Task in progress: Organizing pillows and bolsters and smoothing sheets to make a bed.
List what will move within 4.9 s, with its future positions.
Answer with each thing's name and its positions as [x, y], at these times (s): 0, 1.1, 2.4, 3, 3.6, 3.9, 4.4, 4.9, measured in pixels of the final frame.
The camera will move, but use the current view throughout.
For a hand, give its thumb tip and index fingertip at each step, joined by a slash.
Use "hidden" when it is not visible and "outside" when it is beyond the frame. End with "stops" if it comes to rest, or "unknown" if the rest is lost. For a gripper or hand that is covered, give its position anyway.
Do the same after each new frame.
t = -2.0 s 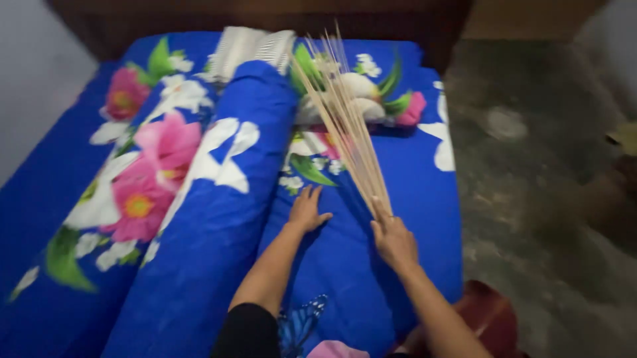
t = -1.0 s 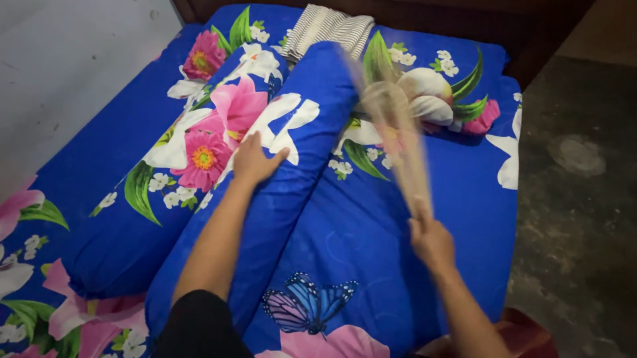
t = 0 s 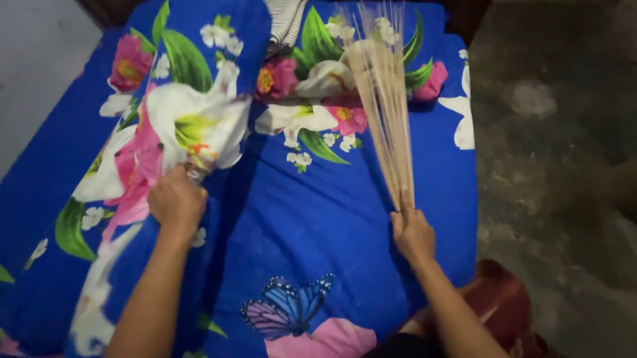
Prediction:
wooden stick broom: [394, 154] [373, 145] [176, 196] [143, 217] stops
blue floral bolster: [179, 164] [241, 169] stops
left hand: [199, 181]/[195, 169] [353, 204]/[338, 176] [357, 207]/[341, 181] [347, 196]/[340, 174] [352, 174]/[339, 149] [357, 166]/[344, 142] [359, 165]/[347, 141] [411, 117]/[393, 93]
right hand: [392, 213]/[404, 185] [393, 205]/[404, 180] [164, 267]/[174, 213] [409, 179]/[418, 157] [354, 162]/[355, 142] [464, 121]/[475, 111] [412, 133]/[408, 114] [456, 106]/[463, 94]

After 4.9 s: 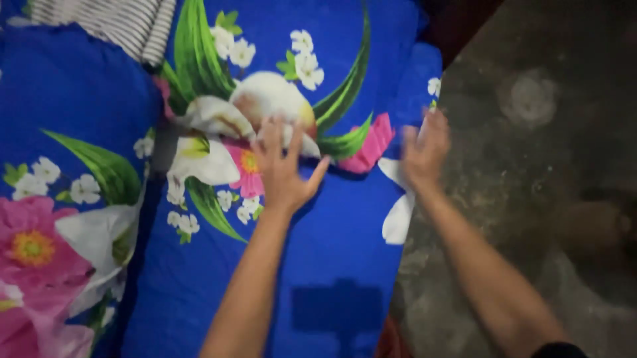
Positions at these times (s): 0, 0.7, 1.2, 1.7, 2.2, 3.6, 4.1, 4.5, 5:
left hand: [322, 159]/[296, 119] [322, 84]/[297, 48] [359, 200]/[351, 174] [308, 70]/[272, 33] [318, 80]/[276, 40] unknown
right hand: [406, 129]/[423, 110] [381, 68]/[404, 47] [310, 56]/[333, 27] [377, 98]/[390, 90] [360, 97]/[374, 88] [412, 254]/[415, 226] [347, 265]/[373, 211] unknown

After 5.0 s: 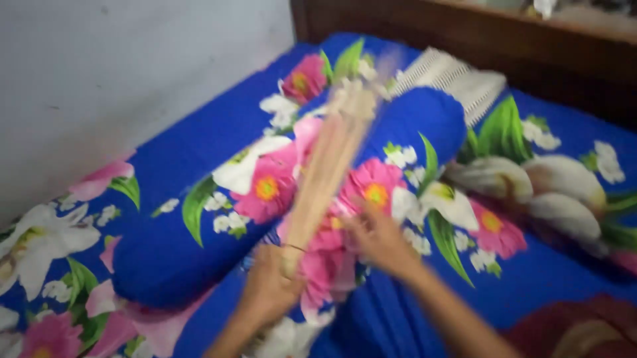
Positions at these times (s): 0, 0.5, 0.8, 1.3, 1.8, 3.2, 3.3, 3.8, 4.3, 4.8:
wooden stick broom: [320, 184] [344, 186] [340, 179] [295, 163] [305, 155] [401, 162] [361, 162] [346, 196] [157, 285] [44, 350]
blue floral bolster: [353, 214] [353, 214] [353, 214] [353, 214] [353, 214] [353, 214] [353, 214] [353, 214] [326, 212] [315, 257]
blue floral bolster: [254, 194] [254, 194] [223, 179] [217, 190] [225, 181] [209, 173] [210, 175] [210, 195] stops
left hand: [304, 279]/[283, 251] [195, 219]/[168, 193] [131, 249]/[98, 238] [147, 258]/[109, 252] [145, 245]/[111, 239] [176, 217]/[126, 191] [177, 216]/[129, 191] outside/[137, 313] [191, 331]/[188, 317] outside
right hand: [348, 222]/[356, 199] [306, 230]/[324, 188] [294, 227]/[307, 187] [296, 207]/[298, 178] [314, 210]/[316, 173] [392, 215]/[403, 183] [358, 220]/[368, 189] [357, 271]/[360, 236] outside/[161, 310] outside

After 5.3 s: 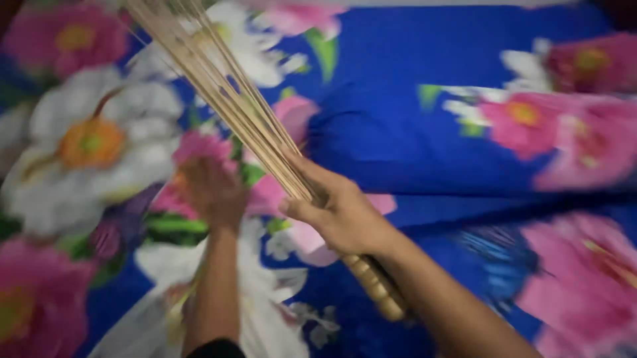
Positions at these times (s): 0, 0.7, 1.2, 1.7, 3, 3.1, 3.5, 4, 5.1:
wooden stick broom: [271, 154] outside outside outside outside outside outside outside outside
blue floral bolster: [577, 288] [577, 288] outside outside outside stops
left hand: [234, 169]/[210, 157] [614, 172]/[626, 130] outside [626, 250]/outside [581, 231]/[602, 203] [572, 242]/[589, 207] outside outside outside
right hand: [298, 205]/[302, 154] outside outside outside outside outside outside outside outside

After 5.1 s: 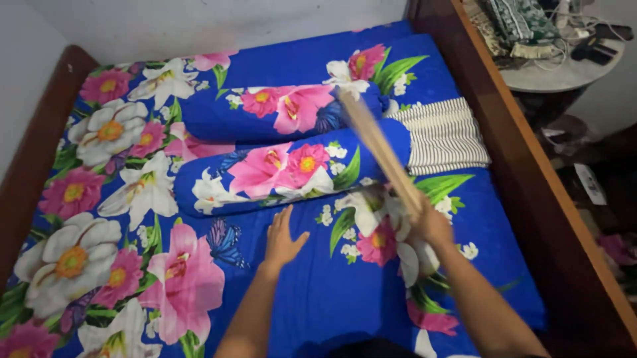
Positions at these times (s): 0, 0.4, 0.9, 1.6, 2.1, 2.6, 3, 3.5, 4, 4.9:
wooden stick broom: [396, 174] [403, 164] [293, 191] [394, 150] [328, 140] [389, 131] [286, 167] [334, 169] [364, 161] [349, 162]
blue floral bolster: [289, 171] [289, 171] [289, 171] [289, 171] [289, 171] [289, 171] [289, 171] [292, 187] [253, 183] [259, 191]
left hand: [308, 233]/[289, 204] [292, 230]/[273, 206] [286, 221]/[264, 206] [277, 214]/[258, 195] [324, 196]/[314, 167] [309, 211]/[300, 181] [290, 224]/[278, 206] [253, 209]/[258, 224] [231, 199]/[233, 202] [293, 197]/[288, 202]
right hand: [410, 218]/[424, 193] [401, 200]/[425, 179] [327, 236]/[330, 204] [392, 180]/[403, 167] [344, 183]/[357, 150] [390, 167]/[413, 145] [298, 199]/[309, 179] [352, 208]/[369, 181] [384, 206]/[404, 178] [365, 204]/[381, 181]

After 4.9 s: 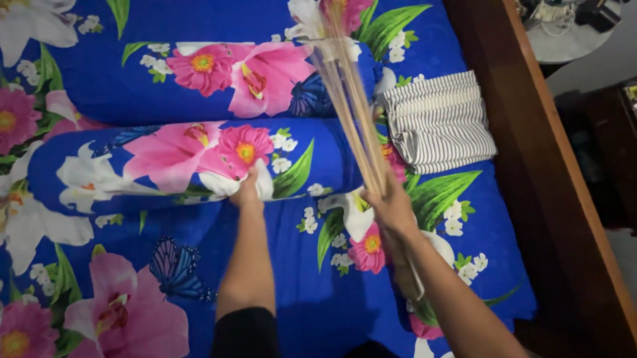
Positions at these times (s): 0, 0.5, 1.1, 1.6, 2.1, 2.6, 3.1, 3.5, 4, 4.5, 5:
wooden stick broom: [365, 154] [553, 158] [491, 82] [479, 83] [470, 87] [471, 73] [334, 89] [407, 74] [439, 82] [289, 144] [188, 194]
blue floral bolster: [204, 164] [300, 135] [490, 87] [490, 87] [490, 87] [490, 87] [490, 87] [490, 87] [490, 87] [490, 87] hidden
blue floral bolster: [224, 80] [224, 80] [224, 80] [224, 80] [239, 52] [246, 202] [266, 180] [319, 136] [316, 140] [266, 167] [250, 186]
left hand: [253, 165]/[244, 169] [340, 164]/[334, 165] [442, 130]/[421, 103] [319, 111]/[306, 60] [295, 90]/[297, 85] [261, 279]/[260, 263] [253, 168]/[237, 166] [316, 129]/[297, 123] [317, 159]/[284, 143] [249, 184]/[229, 169] [74, 335]/[24, 317]
right hand: [363, 193]/[385, 161] [513, 201]/[567, 144] [478, 122]/[524, 82] [467, 129]/[491, 98] [458, 125]/[468, 104] [457, 117]/[475, 90] [334, 130]/[358, 88] [396, 119]/[424, 72] [428, 131]/[463, 92] [281, 191]/[298, 161] [172, 228]/[196, 202]

